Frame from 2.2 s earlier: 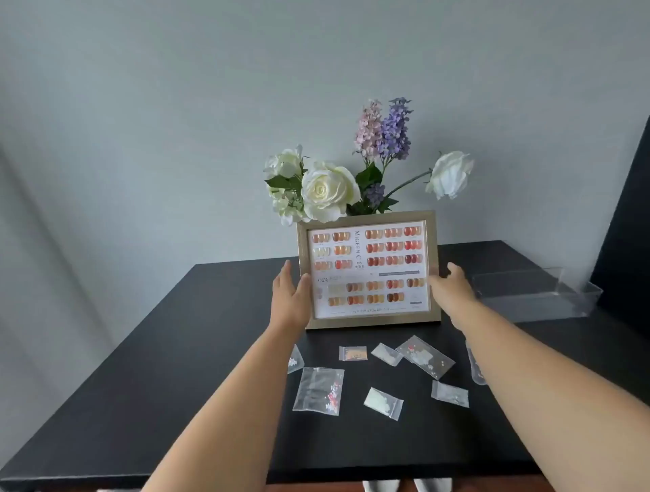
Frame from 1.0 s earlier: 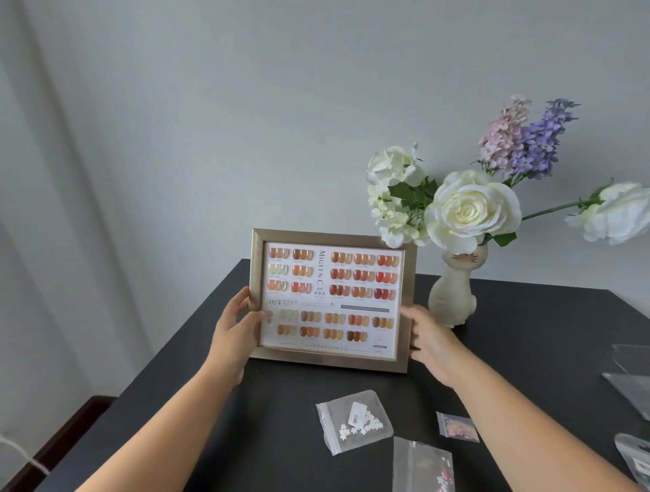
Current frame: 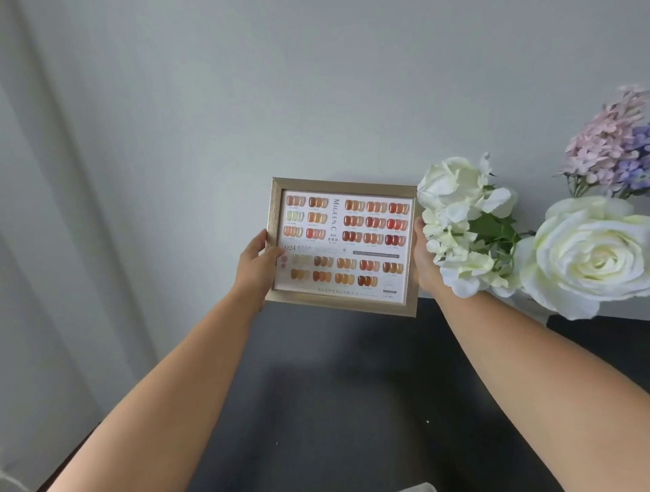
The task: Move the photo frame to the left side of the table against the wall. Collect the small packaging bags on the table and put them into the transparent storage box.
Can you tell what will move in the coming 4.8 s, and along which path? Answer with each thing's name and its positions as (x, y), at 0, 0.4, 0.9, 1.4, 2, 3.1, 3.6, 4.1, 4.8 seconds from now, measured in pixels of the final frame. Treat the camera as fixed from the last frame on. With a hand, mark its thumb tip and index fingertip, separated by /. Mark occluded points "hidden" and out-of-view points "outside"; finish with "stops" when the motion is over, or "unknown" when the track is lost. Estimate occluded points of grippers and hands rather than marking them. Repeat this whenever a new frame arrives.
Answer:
gold photo frame with nail color chart: (343, 246) (341, 263) (344, 278) (346, 279) (338, 277) stops
clear pouch of white flower charms: (419, 488) (419, 488) (419, 488) (419, 488) (419, 488) (443, 462) outside outside outside
left hand: (278, 254)/(286, 240) (280, 273)/(284, 268) (286, 293)/(288, 278) (284, 336)/(258, 305) (367, 432)/(372, 414) (463, 475)/(461, 424) outside outside outside
right hand: (417, 219)/(411, 233) (406, 229)/(398, 233) (406, 263)/(387, 268) (405, 320)/(412, 304) (428, 374)/(419, 355) outside outside outside outside

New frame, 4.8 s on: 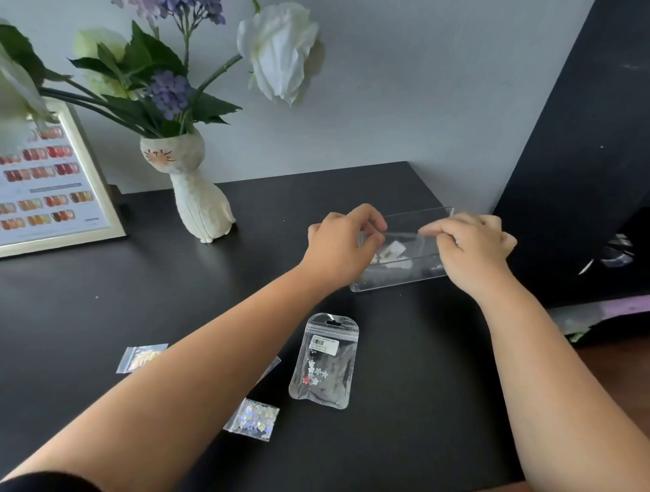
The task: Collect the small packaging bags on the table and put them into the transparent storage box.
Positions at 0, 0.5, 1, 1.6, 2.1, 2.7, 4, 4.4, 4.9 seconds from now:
hang-tab pouch of star charms: (325, 360) (325, 360) (325, 360) (327, 349) (414, 225) (434, 238) (389, 266) stops
flat clear bag of stars with white label: (272, 366) (272, 366) (272, 366) (263, 357) (261, 337) (354, 242) hidden hidden hidden
small zip bag of pale yellow sequins: (162, 448) (162, 448) (162, 448) (162, 448) (162, 448) (162, 448) (162, 448) (157, 441) (206, 395)
small zip bag of iridescent sequins: (253, 419) (253, 419) (253, 419) (253, 419) (253, 419) (253, 419) (253, 419) (248, 412) (301, 354)
left hand: (376, 231)/(380, 228) (331, 234)/(338, 220) (186, 372)/(192, 335) (249, 365)/(263, 319) (261, 353)/(268, 300) (325, 241)/(349, 215) (153, 367)/(157, 340) (151, 463)/(158, 407) (212, 396)/(207, 376)
right hand: (450, 230)/(417, 233) (442, 224)/(427, 206) (358, 276)/(345, 275) (307, 385)/(282, 300) (399, 249)/(407, 210) (453, 217)/(431, 235) (258, 390)/(254, 375) (238, 436)/(243, 411) (290, 372)/(299, 365)

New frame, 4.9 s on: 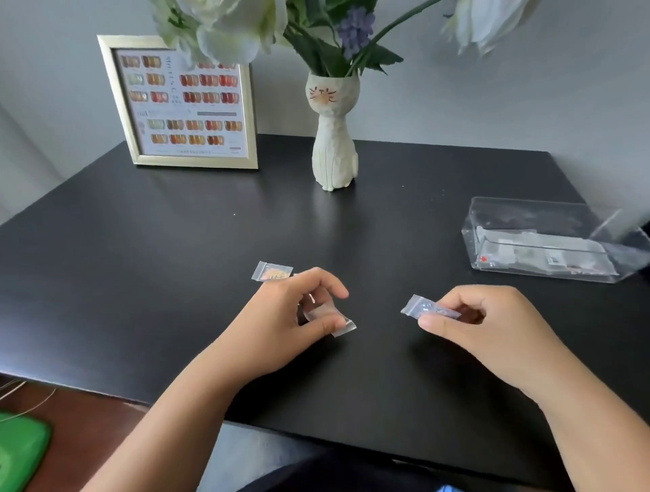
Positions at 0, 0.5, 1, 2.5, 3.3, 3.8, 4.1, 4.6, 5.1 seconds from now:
small zip bag of pale yellow sequins: (331, 319) (491, 256) (525, 254) hidden hidden hidden hidden hidden hidden
small zip bag of iridescent sequins: (429, 309) (599, 220) (585, 262) hidden hidden hidden hidden hidden hidden
small zip bag of orange sequins: (272, 272) (272, 272) (272, 272) (282, 278) (485, 228) (530, 213) (507, 235) stops
small zip bag of white sequins: (311, 283) (311, 283) (311, 283) (316, 288) (596, 218) (619, 230) (597, 247) hidden hidden
left hand: (342, 319)/(344, 300) (491, 259)/(495, 255) (532, 222)/(542, 217) (281, 285)/(276, 269) (484, 229)/(501, 197) (546, 209)/(537, 205) (523, 208)/(535, 199) (402, 212)/(412, 199) (317, 205)/(318, 193)
right hand: (421, 321)/(426, 319) (623, 224)/(604, 223) (626, 226)/(588, 221) (307, 301)/(313, 280) (609, 225)/(593, 217) (642, 227)/(629, 215) (629, 225)/(607, 211) (632, 228)/(599, 222) (388, 224)/(373, 222)

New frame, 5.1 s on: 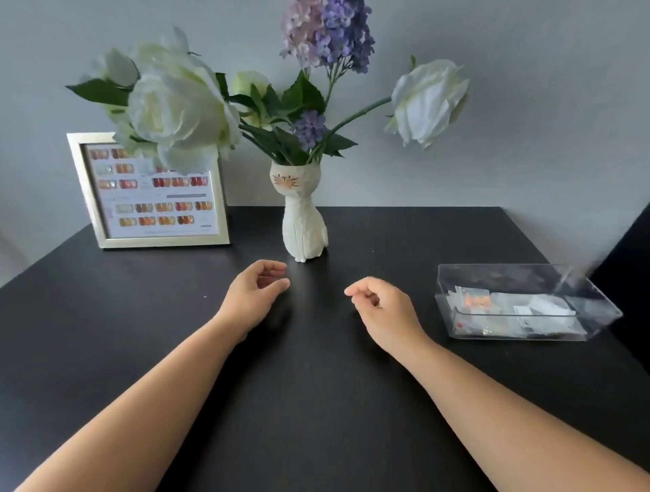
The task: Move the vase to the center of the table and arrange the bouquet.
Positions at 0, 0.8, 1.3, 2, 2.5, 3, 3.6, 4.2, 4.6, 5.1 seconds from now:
white cat-shaped vase: (301, 212) (295, 211) (302, 193) (289, 191) stops
bouquet of white roses and lilacs: (274, 96) (274, 96) (296, 91) (267, 73) (266, 62) (276, 72) (277, 73) (282, 79) (239, 58) (262, 65)
left hand: (287, 282)/(287, 270) (292, 237)/(288, 212) (300, 219)/(294, 196) (206, 146)/(160, 117) (214, 88)/(185, 42) (265, 57)/(255, 26) (268, 118)/(275, 94) (275, 136)/(282, 98) (207, 89)/(196, 41) (227, 79)/(216, 46)
right hand: (358, 297)/(343, 297) (311, 235)/(323, 212) (316, 214)/(331, 196) (415, 109)/(474, 100) (375, 66)/(402, 28) (324, 57)/(317, 37) (318, 115)/(332, 79) (324, 110)/(327, 85) (315, 42)/(320, 7) (291, 75)/(294, 23)

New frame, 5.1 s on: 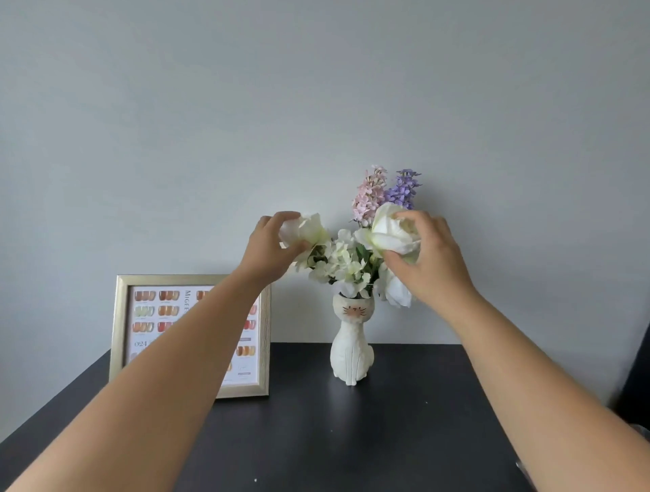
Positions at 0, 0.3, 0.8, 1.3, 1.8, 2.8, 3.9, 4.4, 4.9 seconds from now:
left hand: (306, 243)/(298, 217) (330, 228)/(315, 206) (328, 249)/(325, 243) (282, 231)/(278, 224) (326, 224)/(328, 244) (323, 251)/(342, 247) (283, 226)/(294, 220) (295, 265)/(327, 264) (281, 269)/(306, 271)
right hand: (386, 254)/(393, 220) (383, 245)/(392, 222) (380, 287)/(373, 257) (382, 279)/(386, 245) (405, 270)/(402, 244) (378, 262)/(384, 232) (436, 249)/(435, 236) (394, 279)/(377, 276) (427, 261)/(416, 266)

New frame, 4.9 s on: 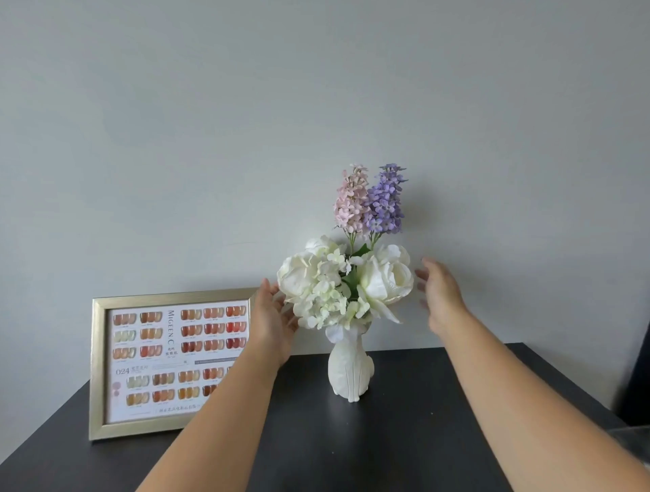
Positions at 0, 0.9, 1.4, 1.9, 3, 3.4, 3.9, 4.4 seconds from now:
left hand: (270, 281)/(296, 282) (288, 261)/(325, 259) (296, 263)/(320, 264) (300, 273)/(301, 281) (298, 270)/(323, 268) (312, 263)/(325, 273) (289, 290)/(308, 276) (283, 333)/(277, 331)
right hand: (424, 264)/(412, 270) (359, 250)/(362, 250) (343, 248)/(351, 231) (351, 244)/(347, 238) (381, 238)/(381, 238) (385, 249)/(376, 244) (408, 268)/(398, 247) (416, 336)/(419, 320)

